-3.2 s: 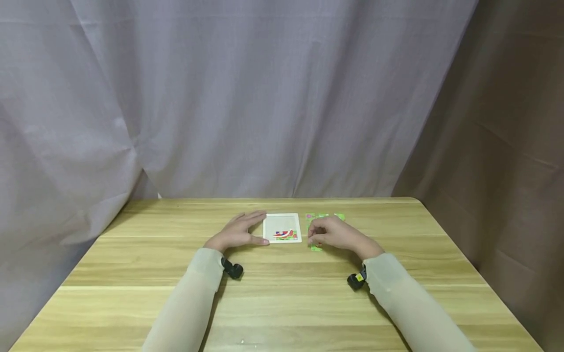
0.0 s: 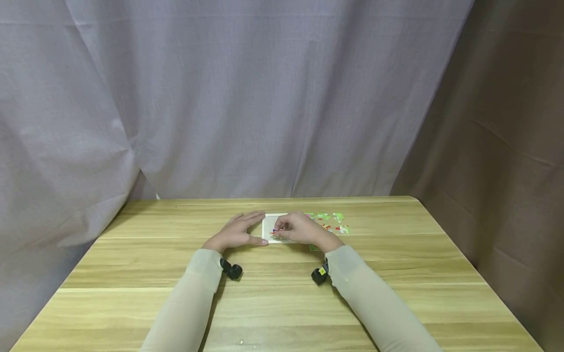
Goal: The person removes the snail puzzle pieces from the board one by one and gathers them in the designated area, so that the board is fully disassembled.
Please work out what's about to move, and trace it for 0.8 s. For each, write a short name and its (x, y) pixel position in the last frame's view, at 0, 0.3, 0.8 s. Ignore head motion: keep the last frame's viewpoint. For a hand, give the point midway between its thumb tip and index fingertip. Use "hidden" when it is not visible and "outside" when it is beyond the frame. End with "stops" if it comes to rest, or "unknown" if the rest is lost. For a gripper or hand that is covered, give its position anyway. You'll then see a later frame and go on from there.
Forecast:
puzzle piece with purple and red shell stripes: (279, 232) (280, 232) (299, 230)
right hand: (284, 235) (286, 234) (308, 230)

